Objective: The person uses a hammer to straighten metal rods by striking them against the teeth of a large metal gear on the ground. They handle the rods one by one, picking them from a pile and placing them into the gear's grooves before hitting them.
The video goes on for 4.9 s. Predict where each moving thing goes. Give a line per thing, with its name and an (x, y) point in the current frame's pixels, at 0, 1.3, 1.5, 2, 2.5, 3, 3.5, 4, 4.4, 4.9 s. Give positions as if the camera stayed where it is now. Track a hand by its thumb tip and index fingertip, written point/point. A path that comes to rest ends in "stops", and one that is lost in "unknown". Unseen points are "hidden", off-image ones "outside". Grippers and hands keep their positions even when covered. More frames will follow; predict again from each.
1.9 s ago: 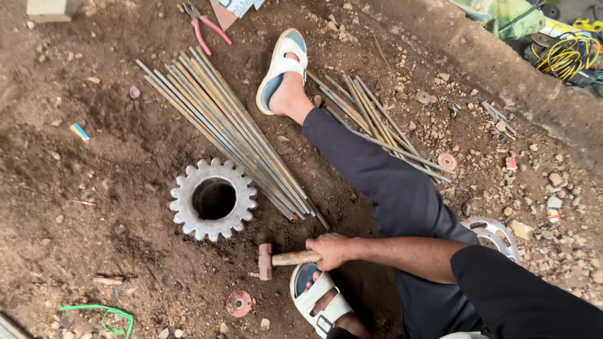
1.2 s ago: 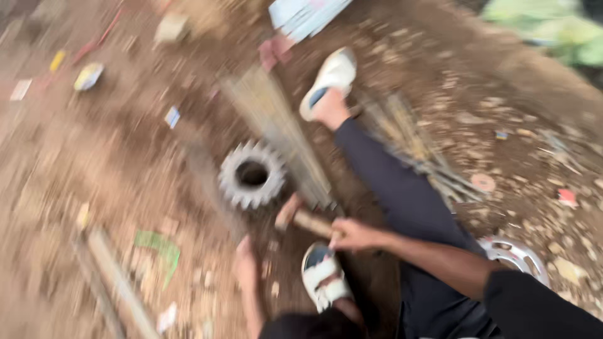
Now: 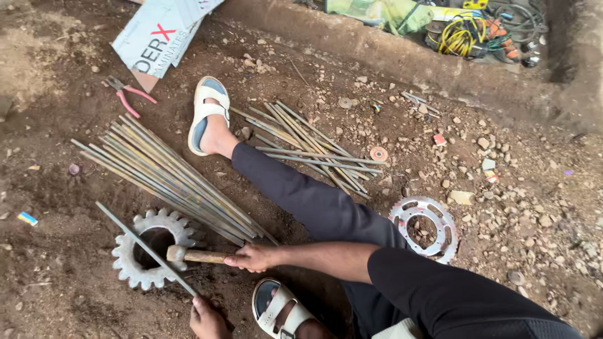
wooden-handled hammer: (198, 256) (214, 237) (211, 230) (182, 219) (211, 203) (228, 222) (222, 213) (192, 198) (216, 233) (207, 245)
grey metal rod: (151, 252) (131, 276) (160, 266) (201, 254) (213, 257) (148, 297) (171, 264) (177, 259) (137, 277) (158, 239)
left hand: (195, 297)/(209, 297) (124, 290)/(161, 277) (177, 288)/(202, 285) (235, 302)/(252, 301) (251, 317)/(264, 312) (158, 314)/(196, 308) (218, 304)/(239, 305) (220, 320)/(239, 316) (216, 285)/(200, 289) (191, 291)/(193, 300)
right hand: (230, 263)/(244, 271) (239, 246)/(251, 260) (241, 241)/(253, 254) (217, 220)/(227, 223) (235, 219)/(250, 225) (251, 236)/(266, 242) (249, 224)/(254, 239) (233, 216)/(242, 226) (251, 249)/(252, 253) (243, 255)/(260, 256)

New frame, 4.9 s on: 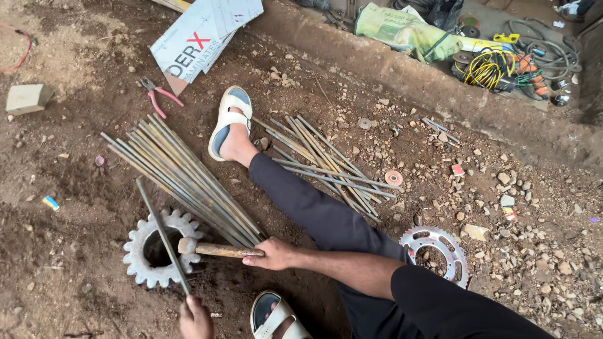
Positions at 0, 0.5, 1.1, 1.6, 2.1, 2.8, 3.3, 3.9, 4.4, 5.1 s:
wooden-handled hammer: (213, 250) (229, 237) (231, 226) (194, 184) (214, 213) (217, 223) (184, 201) (229, 214) (220, 214) (218, 193)
grey metal rod: (165, 240) (164, 266) (179, 266) (200, 264) (181, 262) (179, 269) (198, 250) (197, 257) (140, 270) (162, 222)
left hand: (193, 295)/(194, 305) (164, 280)/(192, 272) (197, 291)/(214, 290) (239, 327)/(245, 331) (225, 316)/(233, 315) (195, 286)/(214, 284) (242, 300)/(247, 307) (222, 291)/(240, 288) (134, 280)/(167, 266) (195, 269)/(203, 271)
right hand: (248, 262)/(264, 264) (256, 248)/(264, 254) (260, 247)/(266, 256) (224, 218)/(235, 227) (244, 224)/(261, 235) (249, 233)/(262, 245) (224, 210)/(239, 221) (255, 223)/(269, 236) (248, 226)/(262, 238) (235, 225)/(240, 234)

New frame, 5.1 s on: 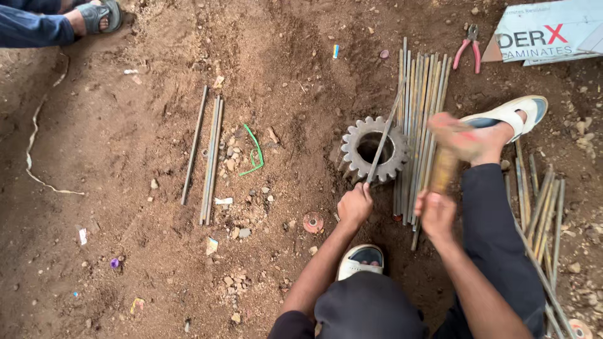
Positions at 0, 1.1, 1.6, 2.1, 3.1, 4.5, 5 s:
wooden-handled hammer: (446, 160) (409, 181) (423, 177) (450, 130) (413, 186) (402, 171) (400, 187)
grey metal rod: (384, 137) (374, 152) (367, 173) (369, 188) (373, 162) (371, 142) (369, 155)
left hand: (366, 183)/(362, 190) (364, 153)/(384, 172) (355, 227)/(364, 243) (349, 245)/(351, 257) (366, 159)/(392, 165) (362, 191)/(361, 203) (360, 149)/(385, 166)
right hand: (429, 192)/(417, 200) (412, 208)/(409, 225) (427, 206)/(418, 219) (439, 170)/(428, 186) (413, 215)/(411, 231) (413, 196)/(416, 198) (397, 210)/(398, 215)

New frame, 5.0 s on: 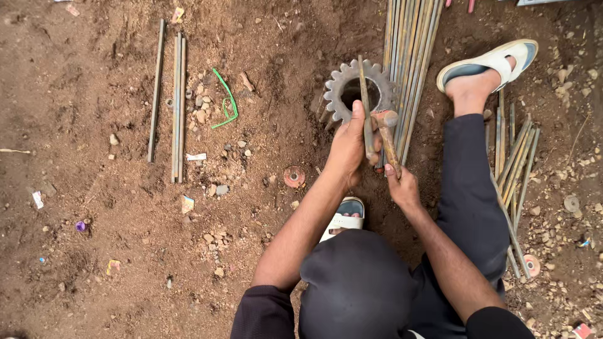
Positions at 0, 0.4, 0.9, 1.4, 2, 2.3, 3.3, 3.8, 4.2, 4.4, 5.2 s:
wooden-handled hammer: (387, 140) (389, 135) (410, 85) (357, 170) (357, 170) (357, 170) (359, 173) (381, 178) (384, 113) (406, 135) (441, 122)
grey metal rod: (366, 108) (357, 123) (348, 130) (374, 87) hidden hidden hidden hidden hidden hidden hidden
rusty metal rod: hidden hidden hidden hidden hidden (178, 91) (251, 89) (358, 117) (364, 108) (372, 112) (376, 116)
left hand: (355, 101)/(384, 122) (348, 160)/(353, 177) (324, 194)/(327, 205) (349, 169)/(343, 170) (145, 140)/(142, 156) (185, 116)/(165, 116) (262, 129)/(266, 134) (346, 150)/(350, 161) (351, 155)/(349, 164) (356, 158)/(356, 168) (371, 138)/(379, 158)
right hand: (387, 167)/(386, 171) (396, 166)/(390, 176) (415, 121)/(405, 127) (395, 163)/(393, 153) (422, 108)/(419, 106) (416, 103)/(415, 102) (374, 193)/(387, 187) (400, 208)/(397, 213) (406, 149)/(392, 152) (415, 168)/(404, 176) (442, 157)/(423, 165)

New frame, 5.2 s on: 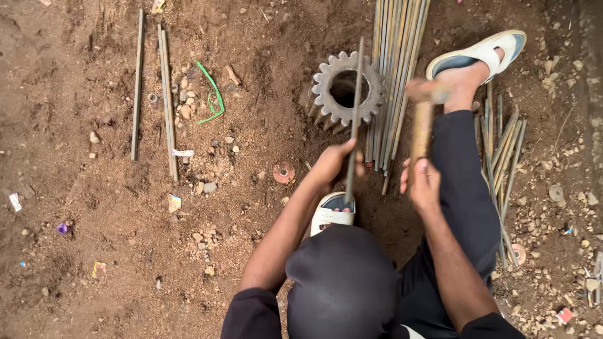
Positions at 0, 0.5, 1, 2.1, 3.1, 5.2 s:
wooden-handled hammer: (423, 122) (405, 128) (390, 136) (394, 140) (387, 137) (384, 170)
rusty metal rod: (355, 118) (355, 120) (366, 120) (347, 141) (359, 127) hidden
left hand: (351, 140)/(359, 159) (334, 169)/(342, 183) (366, 114)/(372, 137) (332, 181)/(343, 196) (351, 144)/(357, 159) (167, 131)/(158, 139)
right hand: (421, 159)/(404, 166) (411, 152)/(393, 163) (403, 164)/(388, 178) (399, 169)/(391, 185) (397, 173)/(388, 185) (460, 132)/(477, 121)

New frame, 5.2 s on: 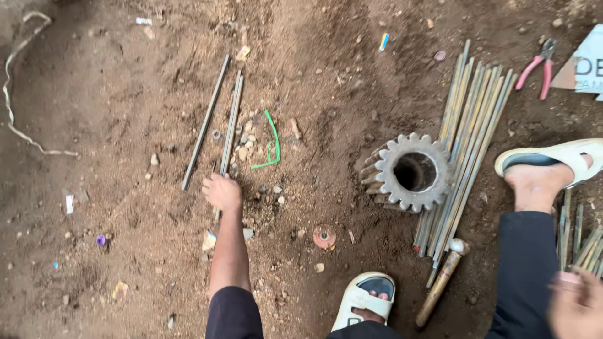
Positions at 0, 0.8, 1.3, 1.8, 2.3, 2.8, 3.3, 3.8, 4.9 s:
wooden-handled hammer: (444, 277) (446, 285) (458, 291) (459, 225) (445, 232) (454, 240) (479, 213) (471, 229) (467, 236)
rusty metal rod: (229, 146) (320, 165) (422, 190) (416, 196) (431, 227) (427, 226) (421, 192) (413, 216) (413, 227)
left hand: (227, 173)/(217, 178) (304, 222)/(312, 231) (387, 239)/(383, 243) (383, 245)/(377, 249) (419, 247)/(430, 269) (417, 248)/(422, 271) (391, 257)/(383, 259) (382, 279)/(391, 295) (383, 285)/(395, 298)
right hand: (551, 267)/(574, 260) (422, 290)/(448, 279) (445, 296)/(446, 296) (465, 255)/(448, 251) (448, 260)/(429, 267) (456, 272)/(438, 277) (468, 243)/(445, 249) (469, 258)/(447, 263) (470, 258)/(457, 273)

